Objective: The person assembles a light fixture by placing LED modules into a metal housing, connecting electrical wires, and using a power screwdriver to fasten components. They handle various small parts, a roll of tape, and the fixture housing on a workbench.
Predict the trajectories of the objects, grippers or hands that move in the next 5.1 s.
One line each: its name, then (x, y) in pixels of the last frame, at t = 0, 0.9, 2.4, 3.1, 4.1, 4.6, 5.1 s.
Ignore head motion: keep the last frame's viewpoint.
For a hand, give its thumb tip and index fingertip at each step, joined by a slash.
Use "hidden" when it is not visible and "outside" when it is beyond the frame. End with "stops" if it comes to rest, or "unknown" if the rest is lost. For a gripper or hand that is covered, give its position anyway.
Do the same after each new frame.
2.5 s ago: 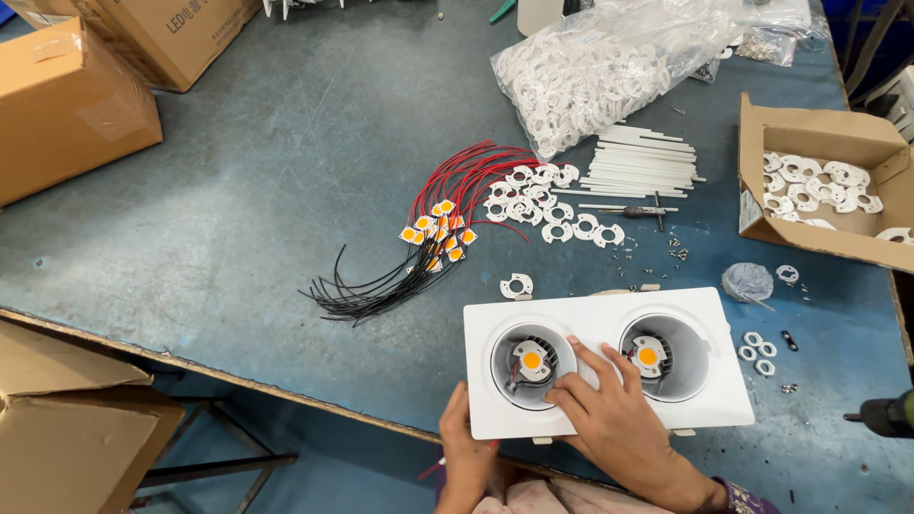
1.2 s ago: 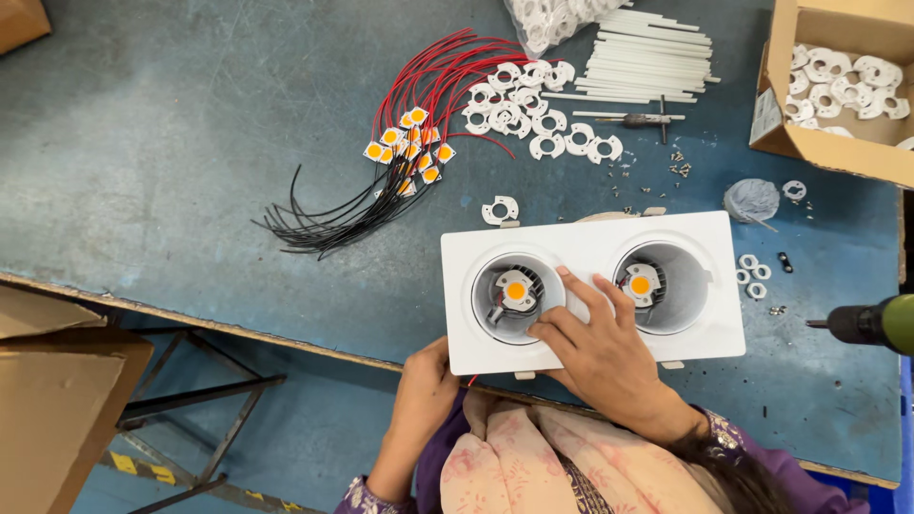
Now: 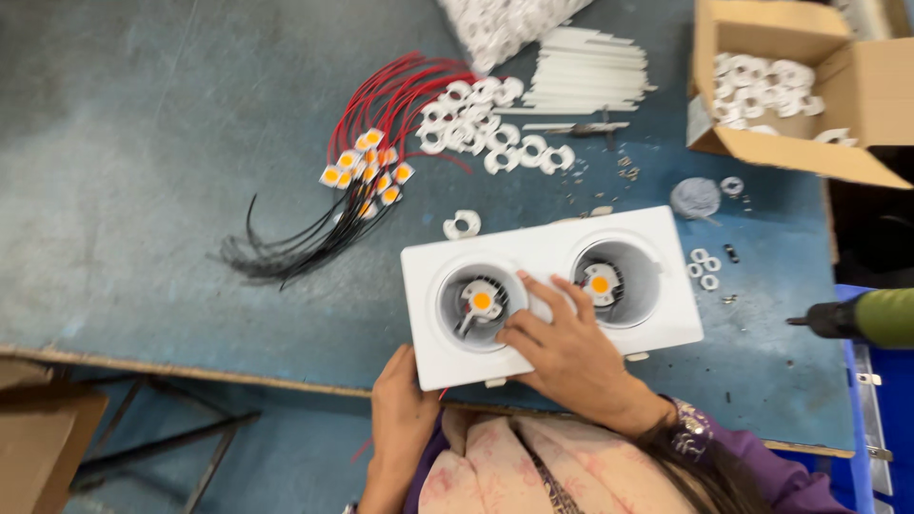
white twin-socket light fixture housing: (551, 297) (544, 292) (535, 292) (535, 295) (542, 275) (532, 296) (538, 306)
left hand: (434, 372)/(429, 357) (494, 401)/(465, 321) (476, 381)/(467, 332) (483, 380)/(462, 339) (463, 314)/(460, 319) (476, 387)/(465, 347) (458, 376)/(457, 320)
right hand: (508, 373)/(500, 337) (530, 379)/(505, 332) (518, 379)/(495, 335) (515, 377)/(496, 333) (528, 336)/(511, 309) (511, 383)/(491, 338) (501, 385)/(484, 344)

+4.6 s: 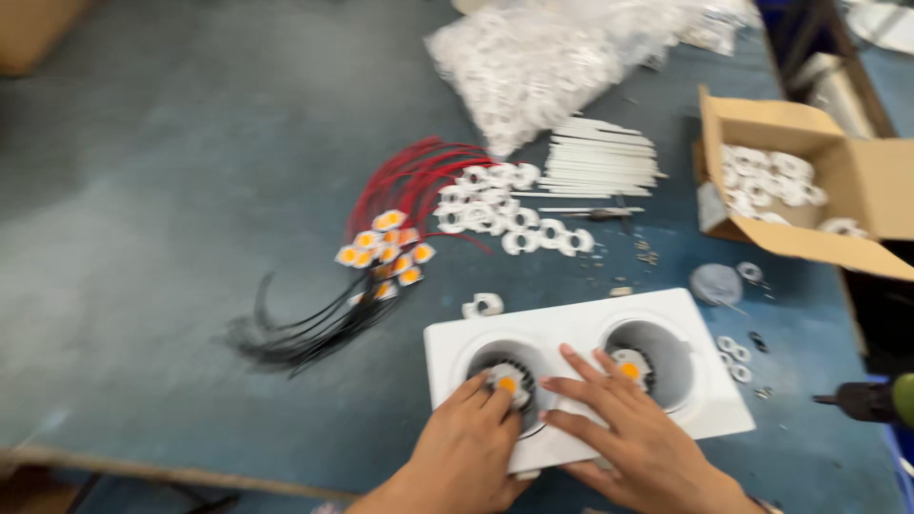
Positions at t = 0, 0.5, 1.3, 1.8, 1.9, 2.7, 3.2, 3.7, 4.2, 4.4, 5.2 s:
left hand: (522, 475)/(509, 428) (512, 464)/(507, 401) (502, 398)/(501, 395) (506, 394)/(500, 387) (506, 392)/(502, 385) (488, 391)/(486, 389) (506, 488)/(494, 410) (500, 470)/(499, 413) (496, 473)/(484, 408) (499, 483)/(484, 413) (506, 477)/(490, 427)
right hand: (568, 474)/(548, 424) (552, 475)/(535, 428) (537, 469)/(523, 419) (539, 472)/(527, 422) (538, 475)/(528, 425) (539, 476)/(536, 429) (537, 474)/(522, 424) (531, 478)/(517, 426) (541, 473)/(528, 429) (549, 473)/(529, 432) (541, 464)/(522, 426)

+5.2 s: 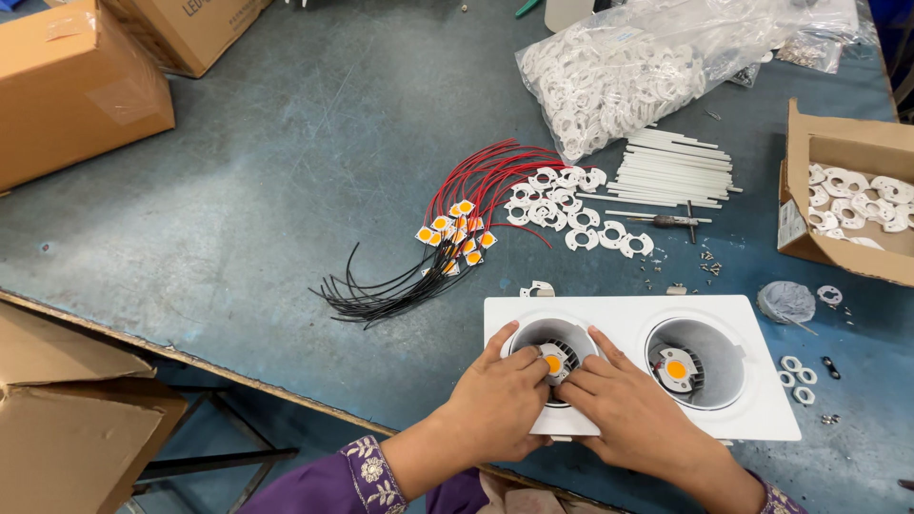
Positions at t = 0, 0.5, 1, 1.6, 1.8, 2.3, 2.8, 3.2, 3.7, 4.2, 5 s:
small black clamp strip: (830, 367) (830, 367) (830, 367) (830, 367) (830, 367) (830, 367) (830, 367) (830, 367) hidden hidden (591, 358)
left hand: (543, 444)/(532, 397) (542, 446)/(532, 398) (553, 442)/(550, 385) (559, 450)/(568, 385) (564, 460)/(572, 386) (580, 313)/(580, 275) (560, 289)/(557, 256) (448, 349)/(449, 310) (457, 391)/(451, 343) (553, 412)/(557, 388) (587, 378)/(598, 368)
right hand: (578, 437)/(561, 398) (575, 444)/(562, 400) (572, 450)/(566, 400) (641, 443)/(638, 434) (666, 431)/(665, 423) outside (828, 494)/(839, 500) (875, 374)/(883, 362) outside outside (614, 367)/(619, 360)

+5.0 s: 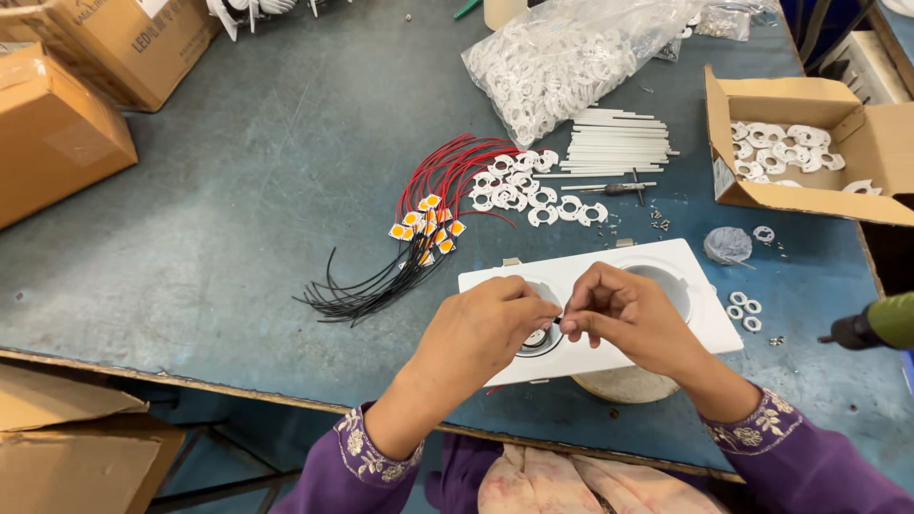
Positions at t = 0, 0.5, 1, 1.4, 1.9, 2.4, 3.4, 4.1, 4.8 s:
white twin-socket light fixture housing: (597, 310) (597, 310) (589, 319) (586, 315) (588, 318) (590, 316) (581, 307) (599, 314) (618, 318)
green power screwdriver: (880, 323) (880, 323) (880, 323) (880, 323) (880, 323) (913, 273) outside stops
small black clamp strip: (557, 320) (500, 304) (507, 319) hidden hidden hidden hidden hidden hidden
left hand: (547, 322)/(556, 313) (492, 307)/(498, 292) (499, 318)/(504, 305) (515, 332)/(520, 332) (509, 328)/(514, 336) (505, 329)/(512, 335) (523, 327)/(524, 324) (538, 329)/(539, 324) (552, 331)/(554, 326)
right hand: (572, 316)/(577, 309) (660, 375)/(619, 324) (617, 394)/(561, 275) (616, 378)/(563, 281) (790, 422)/(783, 322) unknown

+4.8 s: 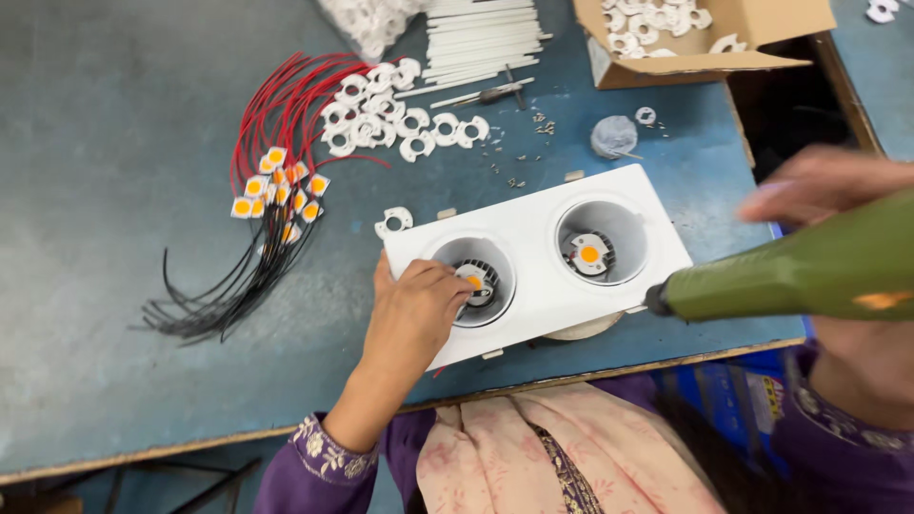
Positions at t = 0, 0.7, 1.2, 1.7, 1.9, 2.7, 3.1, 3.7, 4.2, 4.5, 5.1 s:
white twin-socket light fixture housing: (534, 266) (519, 277) stops
green power screwdriver: (807, 268) (602, 231) (593, 264) (581, 281) (583, 280) (589, 281) (590, 280) (588, 273) stops
left hand: (465, 296)/(466, 289) (453, 305)/(458, 312) (464, 311)/(463, 324) (469, 308)/(472, 321) stops
right hand: (823, 268)/(823, 177) (694, 277)/(560, 233) (703, 306)/(554, 266) (697, 312)/(541, 287) (700, 314)/(543, 286) (709, 317)/(547, 285) (689, 316)/(542, 289) (703, 307)/(546, 286) (692, 307)/(539, 286) stops

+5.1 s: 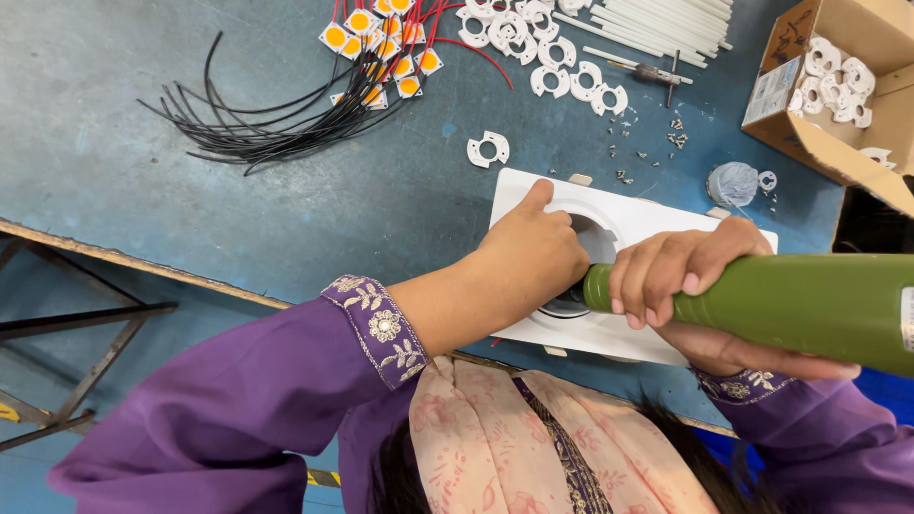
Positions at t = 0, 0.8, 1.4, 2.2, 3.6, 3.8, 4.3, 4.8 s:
right hand: (886, 393)/(701, 289) outside/(713, 278) (860, 405)/(692, 299) (895, 410)/(700, 294) (882, 407)/(694, 295) (882, 401)/(695, 290) (887, 397)/(698, 285) (865, 405)/(693, 296)

